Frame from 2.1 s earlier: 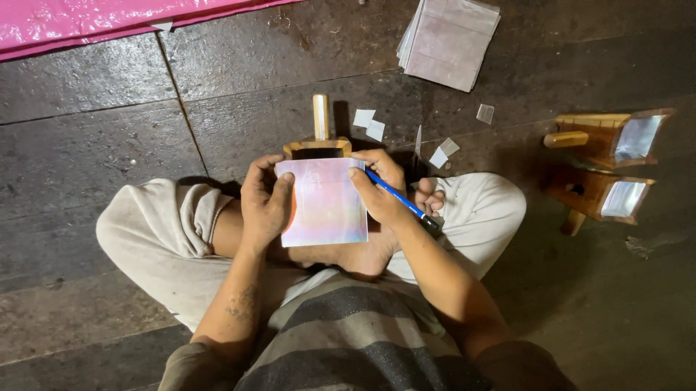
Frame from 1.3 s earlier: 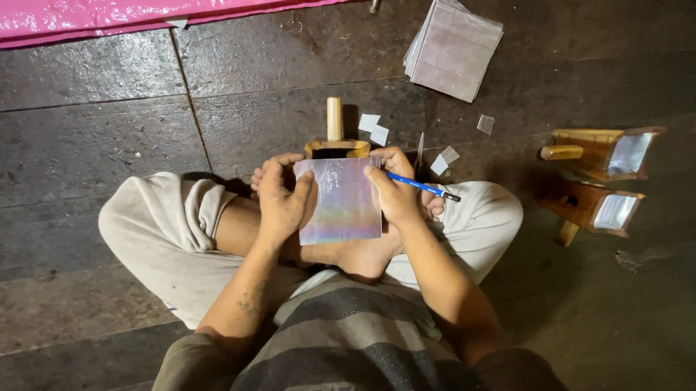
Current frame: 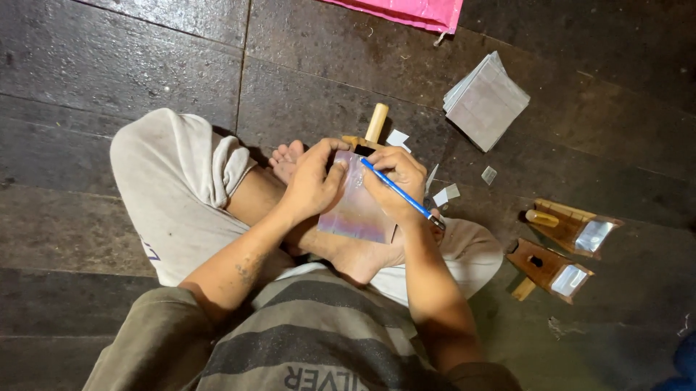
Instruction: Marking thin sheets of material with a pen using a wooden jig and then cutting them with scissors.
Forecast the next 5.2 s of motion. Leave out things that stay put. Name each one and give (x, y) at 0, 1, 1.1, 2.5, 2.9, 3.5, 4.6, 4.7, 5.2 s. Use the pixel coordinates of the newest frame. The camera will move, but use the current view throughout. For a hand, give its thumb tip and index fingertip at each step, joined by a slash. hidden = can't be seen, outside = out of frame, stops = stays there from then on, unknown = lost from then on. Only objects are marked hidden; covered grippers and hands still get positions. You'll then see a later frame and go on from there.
iridescent plastic sheet: (357, 201) (357, 201) (358, 201) (364, 198) (364, 198) (365, 198) (385, 230) (377, 225) (388, 244)
blue pencil: (400, 191) (401, 188) (402, 186) (443, 202) (445, 199) (461, 195) hidden hidden hidden
black-handled scissors: (428, 185) (428, 185) (428, 185) (428, 185) (428, 185) (428, 185) hidden hidden (475, 258)
left hand: (344, 161)/(348, 146) (343, 160)/(348, 146) (343, 161)/(348, 146) (344, 163)/(347, 147) (344, 163)/(347, 146) (344, 162)/(348, 147) (331, 236)/(312, 215) (325, 245)/(300, 211) (344, 278)/(332, 229)
right hand: (361, 166)/(374, 171) (361, 165)/(371, 171) (363, 162)/(373, 168) (407, 174)/(416, 181) (407, 174)/(416, 180) (429, 166)/(441, 173) (406, 168)/(429, 150) (409, 171)/(434, 156) (471, 281)/(489, 255)

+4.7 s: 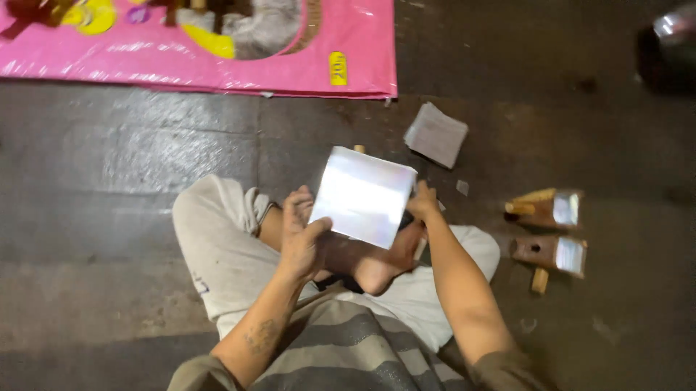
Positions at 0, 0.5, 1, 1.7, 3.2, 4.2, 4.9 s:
iridescent plastic sheet: (363, 198) (374, 206) (386, 218) (373, 193) (361, 208) (377, 197) (362, 215)
black-handled scissors: hidden (457, 225) (439, 223) (415, 191) (410, 183) stops
wooden box jig with peg handle: (357, 185) (357, 185) (357, 185) (357, 185) (357, 185) (349, 176) (355, 169)
left hand: (331, 221)/(310, 199) (350, 242)/(333, 202) (356, 250)/(341, 211) (349, 223)/(336, 188) (340, 185)/(335, 169) (338, 193)/(328, 190) (313, 182)/(313, 179)
right hand: (396, 205)/(413, 190) (455, 242)/(461, 219) (437, 234)/(451, 215) (407, 197)/(416, 188) (381, 196)/(384, 190) (405, 199)/(415, 195) (384, 203)/(389, 192)

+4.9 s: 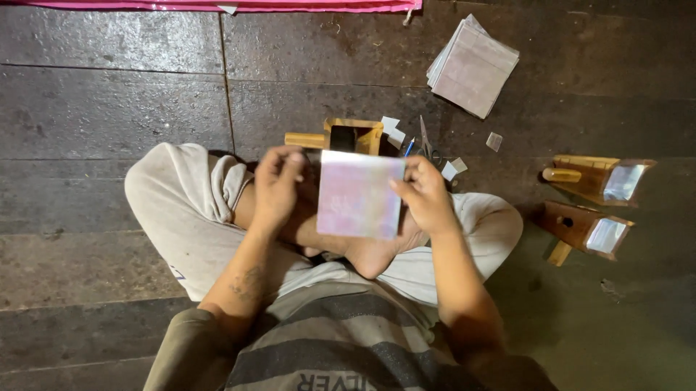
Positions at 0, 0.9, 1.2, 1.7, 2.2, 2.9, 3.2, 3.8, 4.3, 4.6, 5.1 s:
iridescent plastic sheet: (361, 195) (348, 179) (350, 180) (352, 180) (355, 179) (358, 195) (355, 183) stops
blue pencil: (409, 150) hidden hidden hidden (418, 145) (433, 157) (408, 149) stops
left hand: (297, 155)/(298, 149) (328, 157)/(320, 131) (330, 155)/(322, 133) (325, 151)/(320, 128) (327, 152)/(321, 135) (330, 174)/(330, 155) (328, 159)/(324, 142) (328, 153)/(322, 135) stops
right hand: (391, 182)/(398, 165) (376, 156)/(385, 137) (385, 158)/(391, 145) (385, 156)/(393, 144) (411, 170)/(404, 155) (419, 161)/(434, 129) (384, 154)/(395, 137) (384, 150)/(389, 141) stops

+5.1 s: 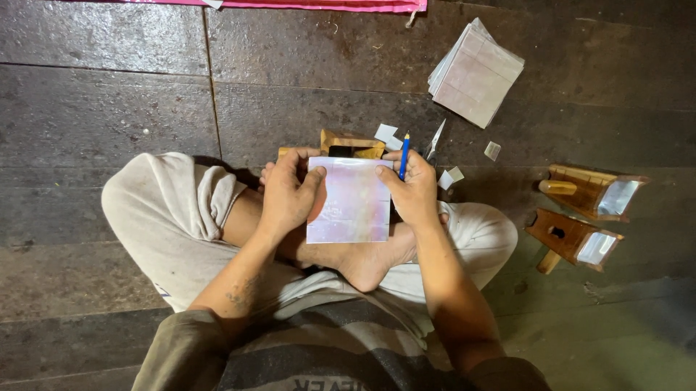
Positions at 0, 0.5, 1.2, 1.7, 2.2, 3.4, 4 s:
blue pencil: (403, 167) (402, 167) (402, 166) (402, 169) (432, 160) (378, 180) (381, 179)
right hand: (378, 168)/(385, 156) (380, 167)/(385, 155) (380, 166)/(384, 155) (380, 167)/(384, 157) (420, 159)/(452, 125) (331, 166)/(348, 174) (331, 165)/(347, 172)

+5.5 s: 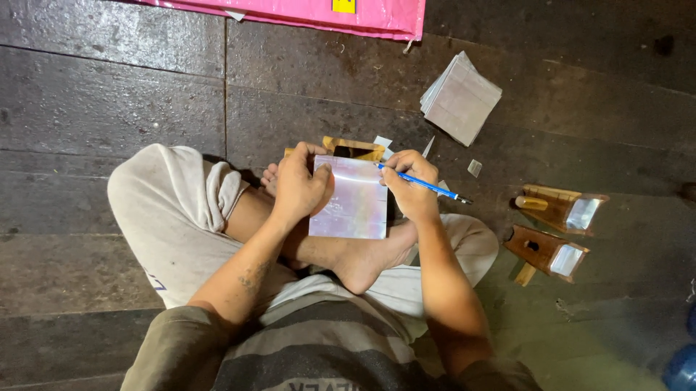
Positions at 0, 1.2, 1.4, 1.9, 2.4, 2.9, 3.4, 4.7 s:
iridescent plastic sheet: (349, 197) (329, 178) (323, 186) (349, 224) (319, 249) (332, 256) (454, 275) (504, 330)
blue pencil: (423, 184) (385, 199) (385, 199) (385, 199) (385, 199) (385, 199) (385, 199) hidden
black-handled scissors: (424, 154) (412, 166) (413, 172) (445, 230) (403, 271) (436, 230) (416, 173) (421, 389)
left hand: (325, 169)/(323, 155) (289, 205)/(274, 190) (291, 223)/(269, 196) (331, 268)/(308, 222) (313, 293)/(278, 253) (323, 305)/(287, 255) (403, 329)/(351, 276) (409, 362)/(409, 297)
right hand: (385, 168)/(397, 175) (409, 182)/(418, 170) (403, 184)/(412, 173) (430, 238)/(445, 231) (398, 282)/(407, 261) (428, 245)/(452, 223) (402, 193)/(420, 174) outside/(410, 342)

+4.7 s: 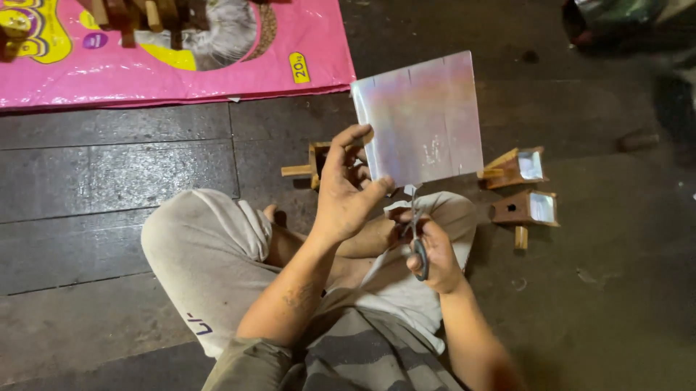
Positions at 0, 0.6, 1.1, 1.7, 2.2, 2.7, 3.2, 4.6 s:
black-handled scissors: (416, 239) (414, 194) (406, 186) (407, 198) (405, 207) (401, 202) (400, 197) (399, 195)
right hand: (407, 267)/(398, 213) (420, 220)/(386, 180) (392, 207)/(376, 180) (394, 228)/(381, 195) (392, 233)/(386, 210) (381, 227)/(382, 199) (376, 220)/(382, 204) (371, 221)/(377, 202)

